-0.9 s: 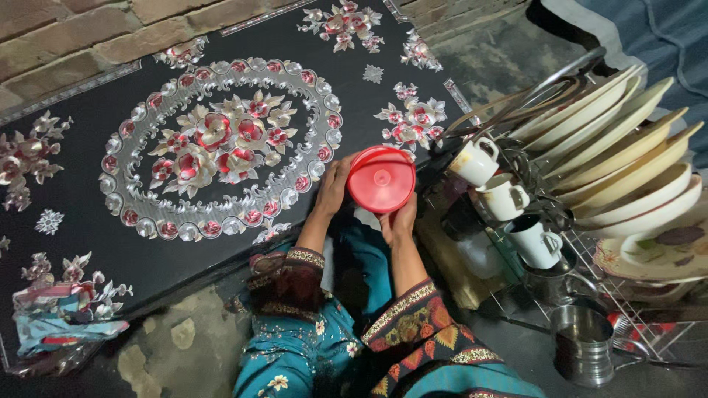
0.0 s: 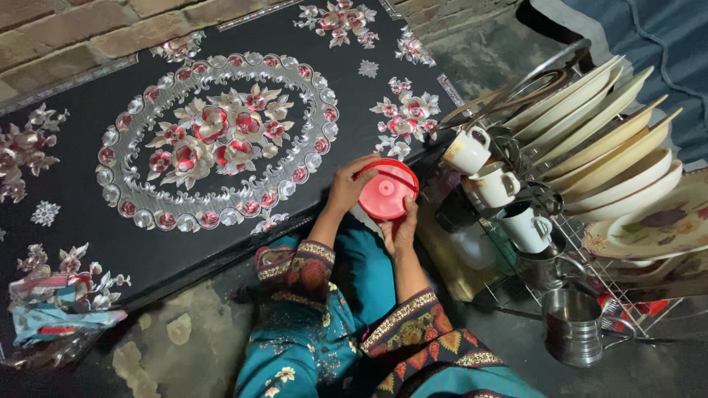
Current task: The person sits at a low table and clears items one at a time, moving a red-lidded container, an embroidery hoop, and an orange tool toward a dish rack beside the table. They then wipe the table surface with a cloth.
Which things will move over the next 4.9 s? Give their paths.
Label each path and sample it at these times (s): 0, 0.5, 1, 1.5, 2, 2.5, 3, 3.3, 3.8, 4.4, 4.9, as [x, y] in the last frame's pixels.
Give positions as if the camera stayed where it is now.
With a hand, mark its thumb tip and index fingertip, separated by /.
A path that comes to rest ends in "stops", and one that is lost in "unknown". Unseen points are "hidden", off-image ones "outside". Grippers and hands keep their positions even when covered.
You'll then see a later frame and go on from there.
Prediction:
red-lidded container: [386, 190] [408, 205] [410, 221] [417, 236] [422, 238] [421, 240] [418, 239] [417, 240] [419, 240] [429, 233] [436, 228]
left hand: [377, 171]/[375, 157] [397, 190]/[400, 173] [403, 202]/[412, 192] [420, 215]/[422, 206] [430, 216]/[436, 207] [434, 222]/[440, 208] [432, 223]/[435, 206] [433, 224]/[435, 206] [432, 233]/[432, 205] [434, 238]/[435, 208] [418, 230]/[423, 200]
right hand: [411, 192]/[396, 180] [436, 211]/[418, 194] [448, 227]/[429, 208] [470, 241]/[456, 226] [476, 242]/[453, 229] [476, 236]/[449, 230] [474, 232]/[447, 229] [474, 230]/[444, 227] [467, 230]/[449, 232] [460, 229]/[453, 230] [436, 211]/[468, 214]

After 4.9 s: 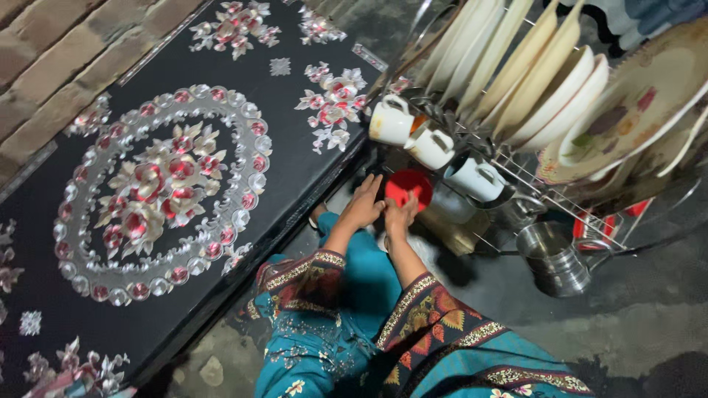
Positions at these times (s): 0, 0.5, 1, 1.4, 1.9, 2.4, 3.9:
light blue and pink cloth: [75, 389] [75, 389] [75, 389] [75, 389] [75, 389] [75, 389] [103, 315]
left hand: [383, 203]/[378, 171] [311, 196]/[295, 167] [252, 212]/[227, 186] [209, 236]/[178, 216] [178, 258]/[146, 244] [138, 285]/[102, 284] [151, 248]/[116, 250]
right hand: [386, 180]/[421, 171] [306, 190]/[318, 155] [236, 215]/[233, 184] [210, 243]/[192, 214] [177, 270]/[148, 245] [151, 287]/[118, 269] [182, 255]/[150, 241]

